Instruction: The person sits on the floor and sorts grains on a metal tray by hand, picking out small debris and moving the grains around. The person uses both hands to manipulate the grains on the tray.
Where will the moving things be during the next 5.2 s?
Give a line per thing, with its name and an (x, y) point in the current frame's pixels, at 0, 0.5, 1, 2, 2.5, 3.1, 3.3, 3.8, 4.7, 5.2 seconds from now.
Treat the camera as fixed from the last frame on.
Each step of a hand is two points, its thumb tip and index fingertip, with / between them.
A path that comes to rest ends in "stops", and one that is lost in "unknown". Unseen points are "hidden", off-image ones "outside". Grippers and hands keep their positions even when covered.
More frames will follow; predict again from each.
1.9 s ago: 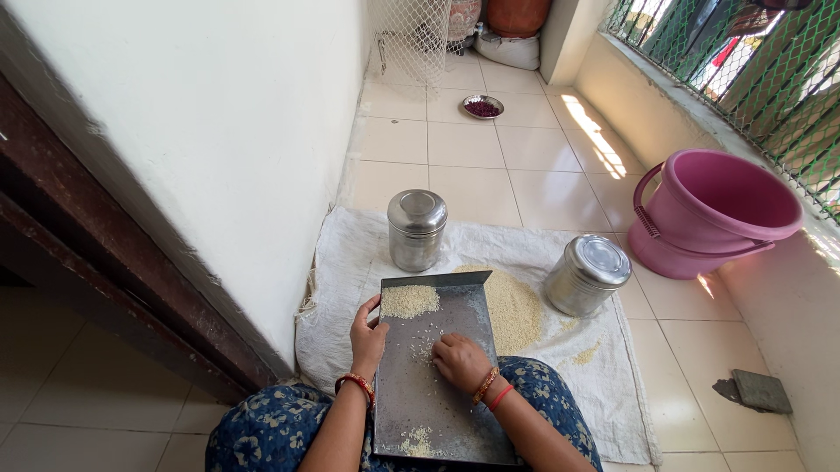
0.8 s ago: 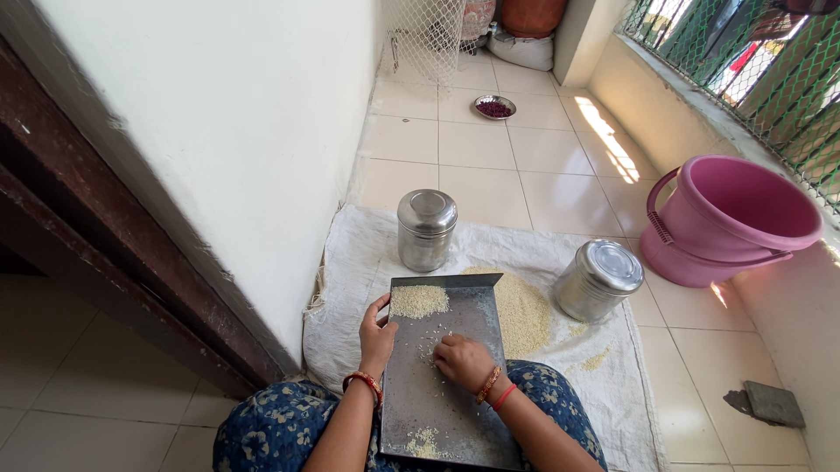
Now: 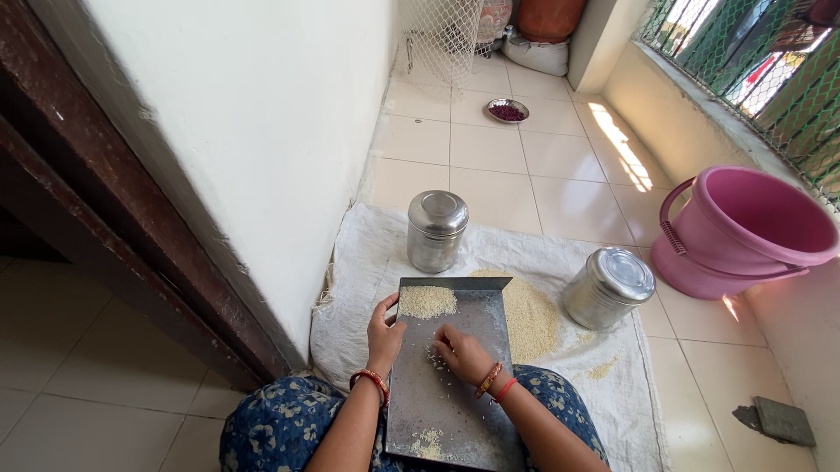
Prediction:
right hand: (436, 343)/(441, 343) (433, 354)/(438, 350) (437, 345)/(442, 343) (479, 322)/(485, 322) (449, 345)/(453, 343) (446, 337)/(454, 336) (441, 351)/(447, 346) stops

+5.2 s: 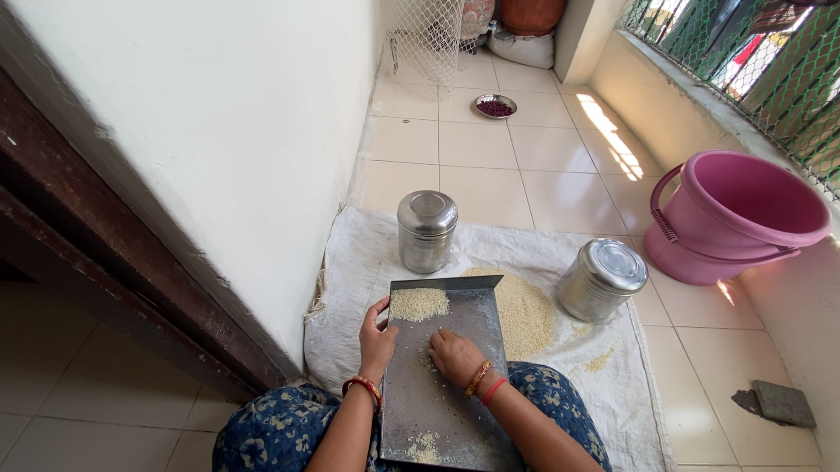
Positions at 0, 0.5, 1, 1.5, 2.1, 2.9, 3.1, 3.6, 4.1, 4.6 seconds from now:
right hand: (430, 352)/(435, 346) (436, 339)/(440, 337) (427, 352)/(432, 348) (429, 353)/(435, 349) (487, 308)/(488, 306) (456, 338)/(457, 334) (449, 344)/(454, 341) (456, 331)/(462, 330) (453, 336)/(454, 333) (459, 326)/(464, 325)

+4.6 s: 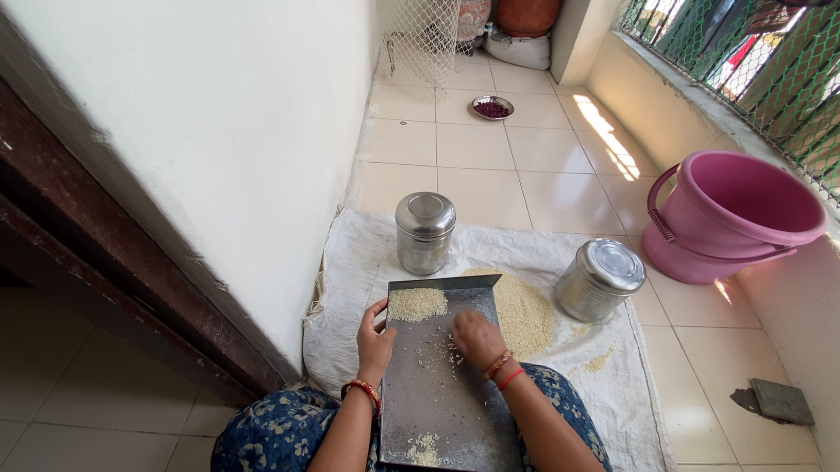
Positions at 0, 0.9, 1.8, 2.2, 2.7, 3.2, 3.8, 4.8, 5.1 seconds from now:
right hand: (457, 327)/(462, 326) (442, 340)/(443, 336) (453, 337)/(456, 335) (439, 347)/(442, 342) (437, 351)/(440, 345) (500, 313)/(498, 306) (428, 370)/(432, 365) (419, 369)/(422, 363) (447, 340)/(444, 337)

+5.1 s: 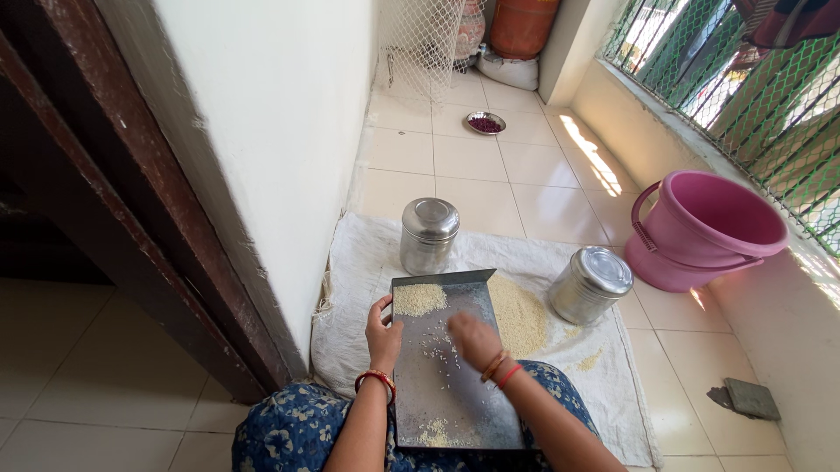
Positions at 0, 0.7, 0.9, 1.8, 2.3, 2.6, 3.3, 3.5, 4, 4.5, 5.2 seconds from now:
right hand: (457, 332)/(454, 329) (445, 355)/(450, 353) (455, 347)/(459, 346) (482, 335)/(481, 338) (464, 333)/(458, 326) (488, 363)/(497, 367) (494, 382)/(494, 378) (494, 387)/(495, 385) (488, 396)/(492, 395) (508, 356)/(511, 356) (503, 384)/(505, 377)

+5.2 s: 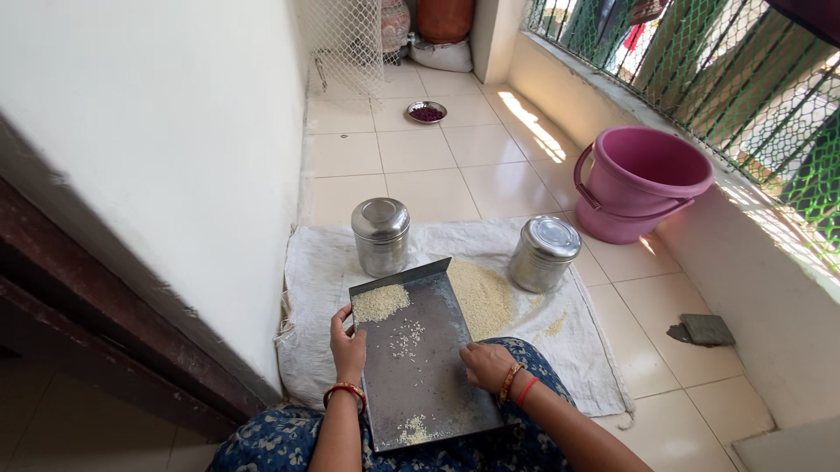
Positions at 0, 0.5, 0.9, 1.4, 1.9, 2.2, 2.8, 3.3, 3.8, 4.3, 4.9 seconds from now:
left hand: (362, 330)/(352, 307) (361, 329)/(350, 307) (362, 330)/(351, 307) (362, 328)/(351, 306) (362, 328)/(352, 305) (362, 329)/(352, 305) (358, 316)/(354, 306) (349, 314)/(352, 304) (344, 313)/(352, 304) (365, 320)/(355, 306) (361, 326)/(354, 309)
right hand: (472, 368)/(473, 362) (476, 375)/(479, 370) (450, 356)/(450, 350) (420, 363)/(421, 373) (432, 336)/(439, 300) (413, 365)/(425, 314) (433, 307)/(409, 324) (379, 318)/(374, 327) (358, 329)/(358, 336) (414, 418)/(382, 426) (428, 447)/(420, 448)

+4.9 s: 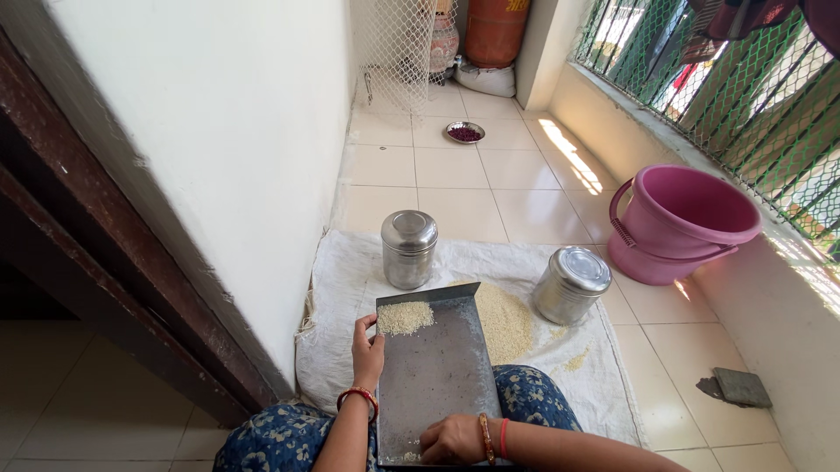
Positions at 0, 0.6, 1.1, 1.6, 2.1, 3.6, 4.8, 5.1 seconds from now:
right hand: (433, 465)/(425, 465) (442, 362)/(441, 361) (434, 337)/(429, 330) (435, 338)/(432, 332) (409, 335)/(411, 331) (416, 348)/(423, 346) (407, 338)/(415, 337) (394, 367)/(399, 361)

